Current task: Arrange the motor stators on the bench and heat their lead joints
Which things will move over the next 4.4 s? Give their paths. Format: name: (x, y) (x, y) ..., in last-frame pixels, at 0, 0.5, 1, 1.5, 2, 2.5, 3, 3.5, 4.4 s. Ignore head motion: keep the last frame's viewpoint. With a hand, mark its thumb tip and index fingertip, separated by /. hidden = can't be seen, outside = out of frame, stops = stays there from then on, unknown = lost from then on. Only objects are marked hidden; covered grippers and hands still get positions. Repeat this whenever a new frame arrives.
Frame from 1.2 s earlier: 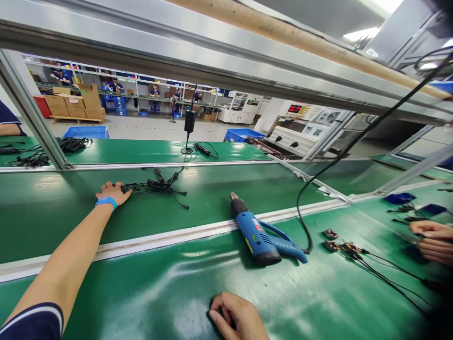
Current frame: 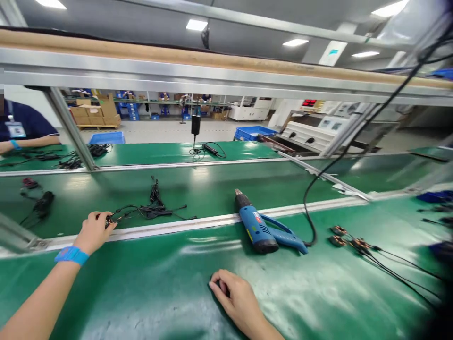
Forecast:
bunch of four motor stators with black cables: (143, 211) (91, 244) (102, 248) (93, 278) (109, 280) (101, 302) (103, 297) (105, 290) (109, 288)
left hand: (113, 223)/(109, 215) (69, 276)/(64, 267) (132, 208)/(121, 205) (150, 218)/(154, 218) (51, 272)/(58, 255) (50, 294)/(51, 298) (61, 284)/(68, 271) (65, 281)/(66, 268) (66, 279)/(65, 255)
right hand: (211, 283)/(212, 288) (145, 236)/(134, 226) (143, 237)/(140, 229) (139, 262)/(136, 257) (149, 251)/(144, 232) (156, 260)/(157, 255) (155, 261)/(156, 254) (159, 243)/(154, 239) (153, 247)/(154, 227)

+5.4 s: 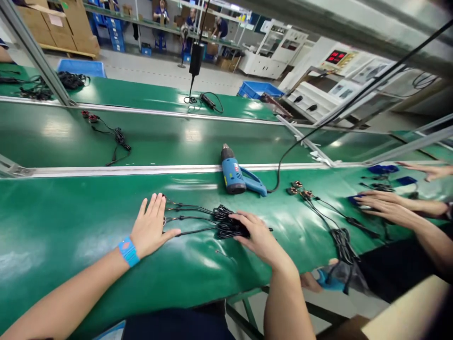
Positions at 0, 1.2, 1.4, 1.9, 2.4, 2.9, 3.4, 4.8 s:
pair of red motor stators with black cables: (115, 135) (115, 135) (115, 135) (115, 135) (115, 135) (115, 135) (169, 136) (197, 199)
left hand: (178, 227)/(164, 197) (169, 198)/(167, 200) (170, 196)/(168, 200) (174, 194)/(171, 197) (165, 209)/(161, 205) (158, 193)/(156, 187) (156, 190)/(155, 181) (171, 190)/(167, 184)
right hand: (239, 236)/(230, 217) (175, 205)/(175, 204) (176, 204)/(174, 202) (177, 202)/(176, 202) (175, 203)/(174, 200) (164, 149)/(165, 137) (167, 142)/(167, 139) (257, 197)/(252, 190)

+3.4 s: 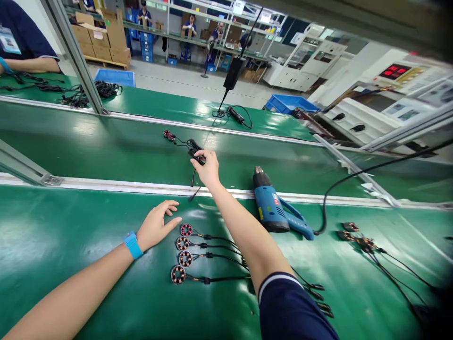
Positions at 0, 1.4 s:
pair of red motor stators with black cables: (191, 148) (263, 244)
left hand: (179, 217)/(178, 205) (195, 218)/(190, 208)
right hand: (194, 160)/(194, 157) (303, 243)/(295, 232)

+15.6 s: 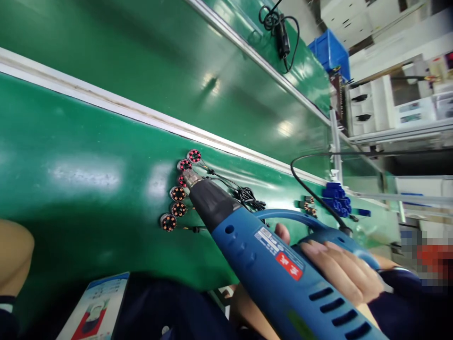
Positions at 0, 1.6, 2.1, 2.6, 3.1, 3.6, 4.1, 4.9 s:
blue heat gun: (273, 269) outside outside (289, 335) outside (265, 217) (298, 189) (299, 212)
right hand: (301, 240)/(291, 225) outside outside (313, 310)/(307, 304) (309, 275)/(317, 311) (268, 216)/(268, 205) (284, 201)/(298, 185) (181, 238)/(172, 233)

